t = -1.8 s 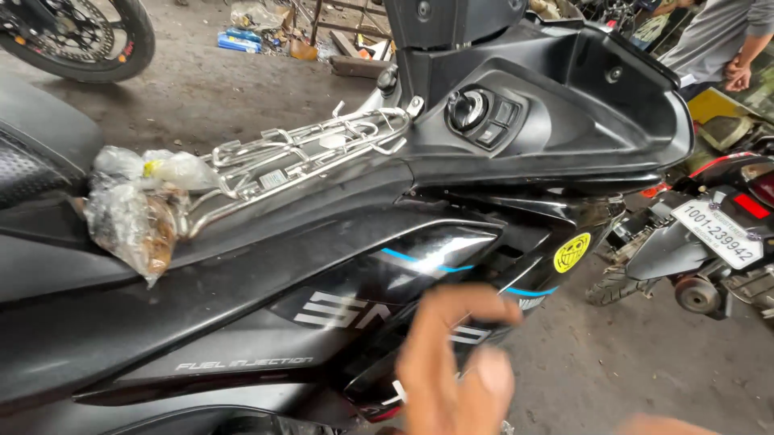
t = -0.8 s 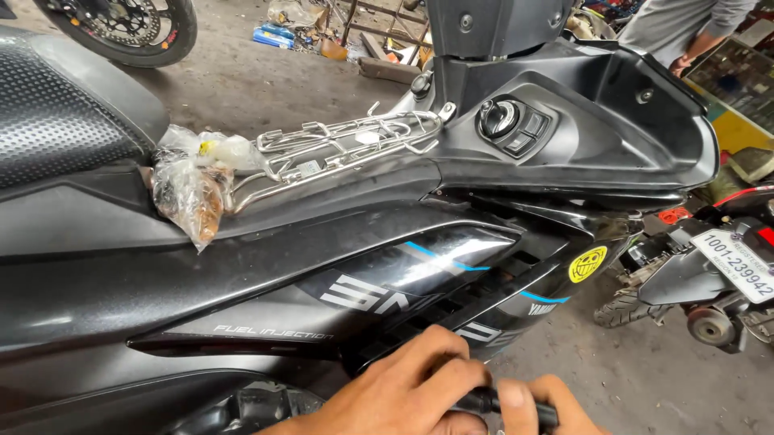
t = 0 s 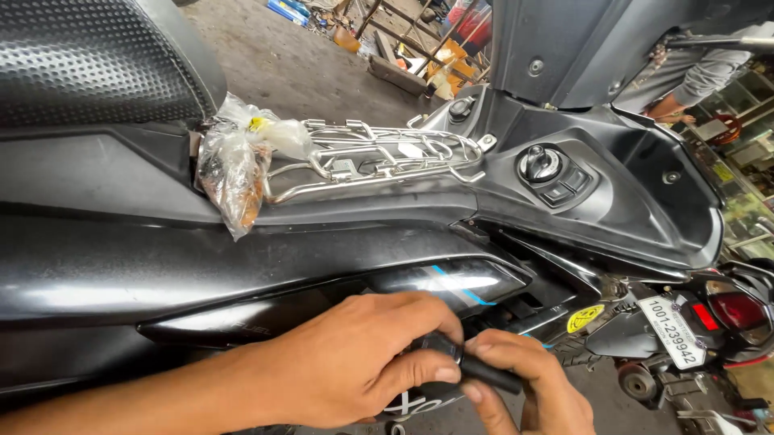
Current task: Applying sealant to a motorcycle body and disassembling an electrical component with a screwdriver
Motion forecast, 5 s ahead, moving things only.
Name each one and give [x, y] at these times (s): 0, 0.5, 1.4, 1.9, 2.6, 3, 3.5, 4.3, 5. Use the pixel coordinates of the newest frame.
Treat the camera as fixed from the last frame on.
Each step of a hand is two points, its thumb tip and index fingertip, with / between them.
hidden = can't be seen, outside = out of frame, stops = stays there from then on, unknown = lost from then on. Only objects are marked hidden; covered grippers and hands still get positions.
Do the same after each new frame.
small glass bottle of black sealant: [433, 350] [429, 317] [421, 302] [420, 292] [419, 288] [420, 291] [419, 281] [422, 284] [424, 290]
black cap with applicator brush: [492, 373] [475, 334] [471, 318] [498, 307] [518, 315] [518, 307] [585, 305] [520, 260] [517, 258]
left hand: [453, 364]/[450, 352] [436, 312]/[437, 307] [426, 290]/[428, 303] [419, 277]/[428, 293] [418, 274]/[424, 292] [422, 275]/[433, 292] [420, 280]/[433, 281] [433, 296]/[428, 274] [435, 307]/[429, 277]
right hand: [463, 383]/[478, 354] [451, 340]/[455, 310] [457, 325]/[457, 300] [491, 320]/[486, 290] [510, 321]/[510, 296] [506, 312]/[506, 289] [580, 311]/[570, 281] [512, 253]/[520, 244] [508, 250]/[519, 243]

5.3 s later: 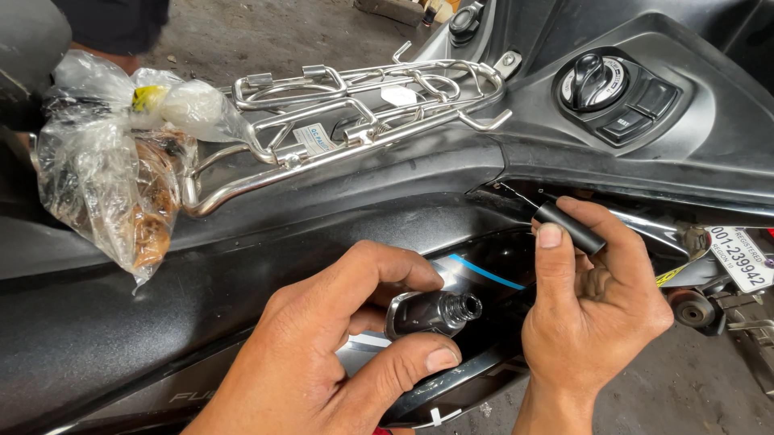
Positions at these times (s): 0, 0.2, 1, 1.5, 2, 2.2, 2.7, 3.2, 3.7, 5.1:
black cap with applicator brush: [570, 227] [566, 228] [565, 231] [567, 232] [562, 231] [565, 231] [563, 231] [565, 233] [558, 232] [557, 236]
left hand: [451, 347]/[441, 287] [450, 348]/[443, 286] [451, 353]/[443, 292] [455, 355]/[444, 294] [453, 357]/[445, 295] [453, 356]/[445, 296] [455, 358]/[444, 294] [454, 361]/[443, 296] [456, 363]/[443, 298] [450, 358]/[441, 299]
right hand: [555, 220]/[572, 205] [553, 220]/[568, 205] [551, 222]/[566, 207] [549, 225]/[566, 209] [547, 226]/[562, 211] [549, 225]/[565, 209] [546, 221]/[563, 209] [547, 224]/[563, 209] [543, 225]/[558, 210] [540, 227]/[554, 215]

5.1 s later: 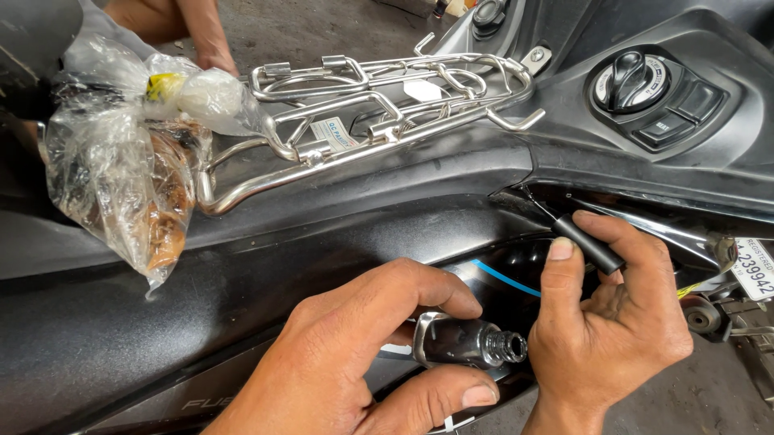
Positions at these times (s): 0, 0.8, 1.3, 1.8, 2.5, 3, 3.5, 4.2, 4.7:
black cap with applicator brush: [588, 244] [588, 245] [591, 246] [593, 247] [590, 246] [586, 248] [585, 249] [588, 253] [578, 256]
right hand: [571, 234]/[585, 222] [568, 235]/[583, 223] [572, 237]/[587, 224] [574, 239]/[590, 226] [574, 236]/[586, 224] [568, 235]/[582, 226] [567, 235]/[579, 227] [569, 241]/[586, 234] [562, 242]/[589, 238]

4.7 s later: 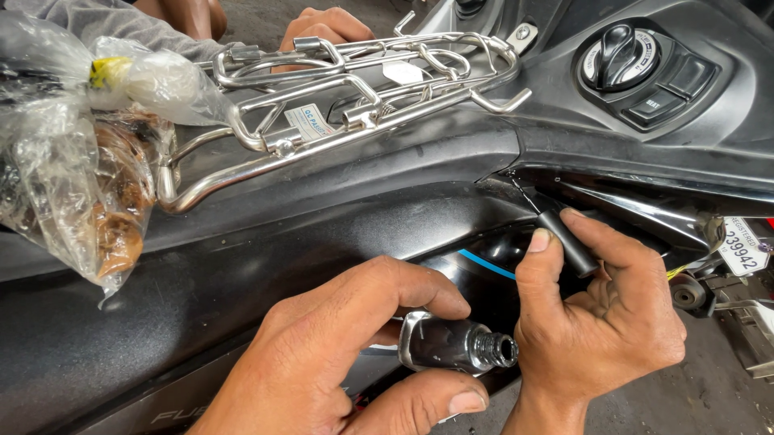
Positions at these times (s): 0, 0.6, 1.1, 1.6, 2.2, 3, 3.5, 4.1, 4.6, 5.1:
small glass bottle of black sealant: [455, 346] [455, 345] [454, 346] [444, 344] [420, 340] [418, 340] [420, 342] [417, 340] [402, 338] [408, 340]
black cap with applicator brush: [567, 243] [561, 240] [558, 236] [580, 243] [548, 233] [550, 234] [542, 235] [547, 237] [528, 243] [519, 240]
left hand: [473, 391]/[460, 308] [472, 390]/[462, 309] [469, 389]/[464, 311] [460, 386]/[461, 308] [409, 379]/[451, 308] [409, 373]/[445, 311] [406, 376]/[445, 313] [402, 369]/[447, 297] [383, 356]/[441, 259] [391, 366]/[432, 307]
right hand: [550, 229]/[578, 223] [545, 225]/[574, 221] [543, 221]/[573, 217] [560, 229]/[597, 223] [519, 218]/[556, 208] [520, 222]/[562, 212] [510, 225]/[547, 214] [522, 223]/[557, 216] [501, 233]/[536, 215] [475, 256]/[530, 215]

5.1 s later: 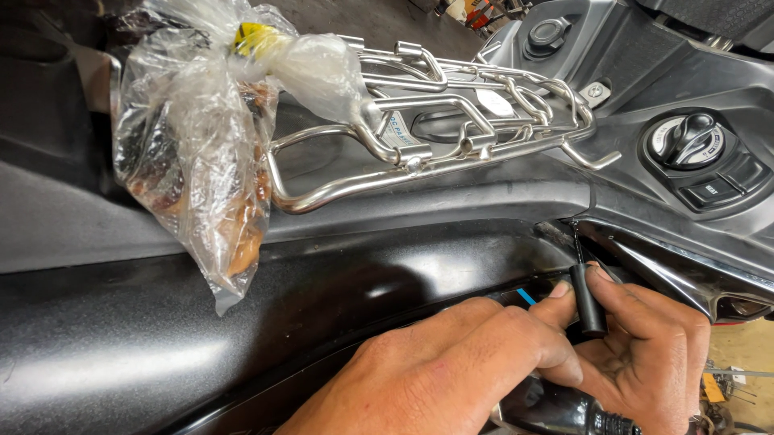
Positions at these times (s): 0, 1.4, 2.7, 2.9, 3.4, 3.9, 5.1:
left hand: outside/[577, 376] [554, 429]/[584, 312] [550, 434]/[570, 370] [553, 434]/[569, 344] [555, 428]/[574, 343] [553, 418]/[580, 339] [548, 433]/[580, 303]
right hand: [537, 304]/[602, 277] [574, 266]/[605, 273] [552, 274]/[595, 273] [550, 272]/[593, 270] [539, 324]/[601, 275] [540, 353]/[599, 288] [565, 280]/[613, 287]

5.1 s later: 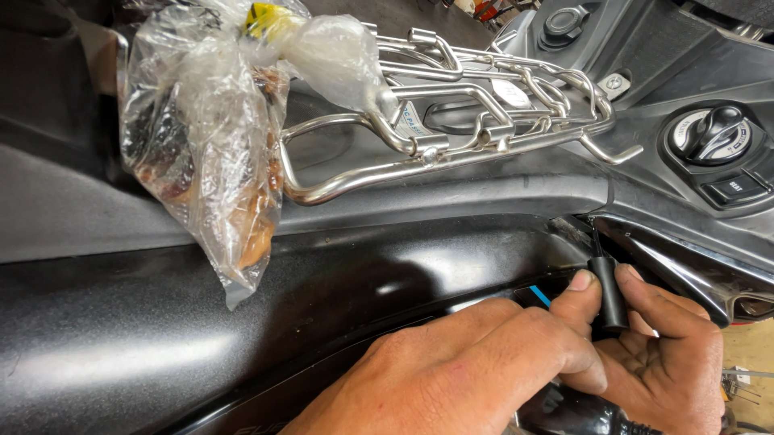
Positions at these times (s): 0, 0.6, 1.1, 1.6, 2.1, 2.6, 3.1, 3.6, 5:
small glass bottle of black sealant: [583, 416] [584, 415] [581, 414] [584, 412] [577, 413] [582, 422] [576, 416] [572, 417] [566, 420]
black cap with applicator brush: [608, 294] [619, 292] [619, 291] [624, 289] [619, 292] [627, 306] stops
left hand: [572, 432]/[603, 298] [557, 434]/[584, 310] outside/[552, 325] outside/[533, 336] outside/[549, 350] outside/[577, 376] outside/[563, 381] outside/[561, 378] outside/[554, 369]
right hand: [579, 275]/[630, 283] [596, 269]/[637, 280] [596, 272]/[635, 283] [596, 269]/[637, 283] [602, 271]/[641, 284] [608, 281]/[642, 301] [604, 279]/[640, 298] [606, 275]/[639, 294] [605, 281]/[637, 300]

